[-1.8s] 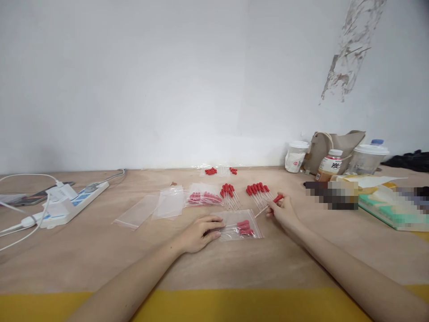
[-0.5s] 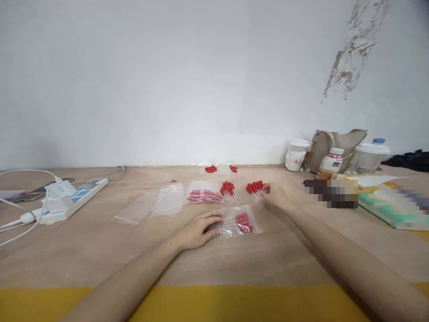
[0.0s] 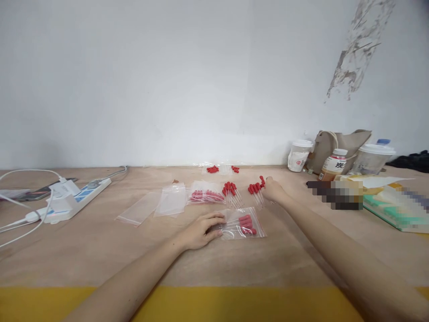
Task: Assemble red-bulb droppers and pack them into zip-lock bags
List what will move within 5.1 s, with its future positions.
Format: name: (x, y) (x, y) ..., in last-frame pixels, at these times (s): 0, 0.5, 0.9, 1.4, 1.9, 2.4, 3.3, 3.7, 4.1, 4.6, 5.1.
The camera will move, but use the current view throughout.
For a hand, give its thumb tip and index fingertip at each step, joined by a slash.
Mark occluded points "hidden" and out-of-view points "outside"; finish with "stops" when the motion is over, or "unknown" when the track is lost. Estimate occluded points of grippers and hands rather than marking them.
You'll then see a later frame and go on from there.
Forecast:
clear zip-lock bag: (240, 224) (240, 224) (241, 222) (240, 221) (239, 221) (240, 221) (242, 223) (246, 224) (263, 197) (286, 186) (289, 191)
clear zip-lock bag: (171, 200) (171, 200) (171, 200) (171, 200) (171, 200) (171, 200) (171, 200) (171, 200) (171, 200) (174, 194) (163, 185)
red-bulb dropper: (263, 185) (267, 201) (247, 212) (240, 217) (238, 215) (238, 214) hidden hidden hidden hidden hidden
left hand: (222, 232)/(229, 222) (223, 232)/(230, 222) (222, 233)/(228, 217) (222, 233)/(229, 218) (222, 232)/(228, 215) (222, 232)/(229, 217) (223, 233)/(231, 222) (224, 235)/(233, 222) (209, 214)/(212, 205) (185, 205)/(185, 206) (167, 186)/(171, 186)
right hand: (262, 190)/(263, 184) (261, 199)/(271, 194) (254, 208)/(255, 204) (251, 212)/(254, 214) (247, 207)/(249, 212) (248, 213)/(250, 210) (254, 206)/(256, 214) (250, 211)/(258, 217) (276, 191)/(271, 190) (295, 187)/(298, 189) (295, 194)/(296, 192)

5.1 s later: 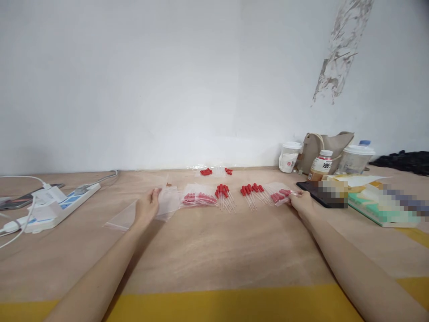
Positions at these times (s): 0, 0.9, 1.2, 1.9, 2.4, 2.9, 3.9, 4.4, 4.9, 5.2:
clear zip-lock bag: (154, 190) (228, 233) (230, 232) (235, 233) (236, 230) (235, 229) (237, 234) stops
red-bulb dropper: hidden (262, 194) (267, 188) (261, 210) (250, 224) (240, 226) (235, 233) stops
left hand: (159, 191)/(163, 191) (210, 248)/(225, 239) (218, 246)/(226, 235) (219, 248)/(228, 232) (220, 248)/(228, 228) (221, 247)/(230, 233) (215, 238)/(223, 230) stops
right hand: (286, 195)/(287, 194) (263, 194)/(264, 192) (263, 188)/(264, 185) (262, 200)/(267, 194) (260, 227)/(260, 221) (252, 228)/(252, 224) (249, 205)/(248, 206) unknown

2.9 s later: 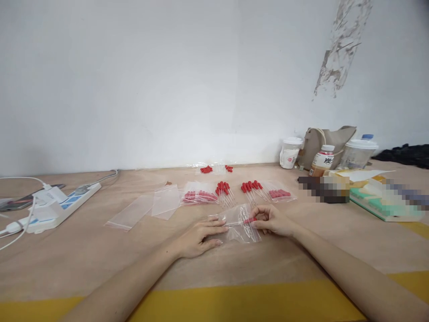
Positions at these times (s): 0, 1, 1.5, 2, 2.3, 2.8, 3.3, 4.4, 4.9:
red-bulb dropper: hidden hidden hidden hidden (266, 206) (251, 214) (240, 222) (234, 225) (234, 225)
red-bulb dropper: hidden hidden hidden hidden hidden hidden hidden (232, 195) (265, 204)
left hand: (221, 243)/(231, 229) (216, 235)/(224, 226) (216, 235)/(224, 225) (216, 233)/(224, 225) (216, 236)/(223, 223) (216, 236)/(223, 225) (216, 236)/(223, 221) (216, 235)/(225, 225) (217, 235)/(224, 225)
right hand: (253, 224)/(253, 220) (249, 202)/(249, 202) unknown

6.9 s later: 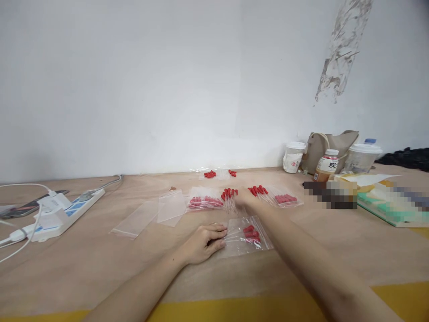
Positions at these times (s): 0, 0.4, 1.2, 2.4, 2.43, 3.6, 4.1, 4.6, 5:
red-bulb dropper: (235, 199) (271, 206) (255, 224) hidden hidden hidden hidden hidden hidden
red-bulb dropper: hidden hidden hidden (244, 201) (244, 200) (261, 211) (251, 221) hidden hidden
right hand: (236, 199)/(236, 195) (270, 202)/(271, 192) (264, 222)/(264, 220) (246, 200)/(245, 200) (244, 200)/(243, 199) (262, 207)/(267, 201) (260, 224)/(257, 219) (258, 221)/(255, 213) (242, 203)/(242, 199)

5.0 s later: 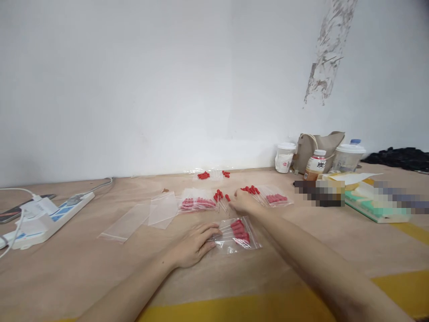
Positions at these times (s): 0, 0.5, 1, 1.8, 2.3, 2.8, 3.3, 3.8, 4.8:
clear zip-lock bag: (236, 235) (236, 235) (235, 235) (275, 189) (275, 195) stops
clear zip-lock bag: (163, 210) (163, 210) (163, 210) (166, 207) (160, 205) (239, 239) (235, 233) (234, 234) (232, 230)
red-bulb dropper: (230, 203) (253, 198) (270, 222) (296, 205) (308, 206) (286, 211) (265, 216) (263, 215) (233, 235)
left hand: (215, 244)/(224, 235) (214, 243)/(225, 234) (214, 243)/(222, 231) (169, 209)/(166, 208) (163, 204)/(164, 209) (215, 253)/(224, 235) (212, 250)/(219, 232) unknown
right hand: (234, 204)/(234, 200) (251, 193)/(256, 181) (251, 217)/(255, 214) (287, 186)/(292, 192) (285, 195)/(291, 204) unknown

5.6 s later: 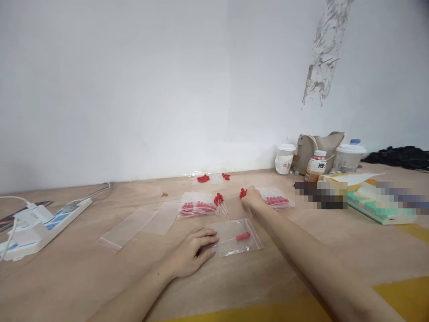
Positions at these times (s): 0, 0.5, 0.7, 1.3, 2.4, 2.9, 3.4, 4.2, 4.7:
red-bulb dropper: (247, 200) (262, 210) (252, 220) (236, 235) (235, 236) hidden hidden hidden hidden
red-bulb dropper: hidden hidden hidden hidden (264, 212) (254, 220) (237, 232) (231, 231) (231, 231)
right hand: (243, 198)/(244, 192) (259, 205)/(266, 200) (258, 209)/(262, 208) (250, 230)/(252, 235) (259, 209)/(268, 197) (261, 211)/(263, 209) (247, 227)/(248, 230) unknown

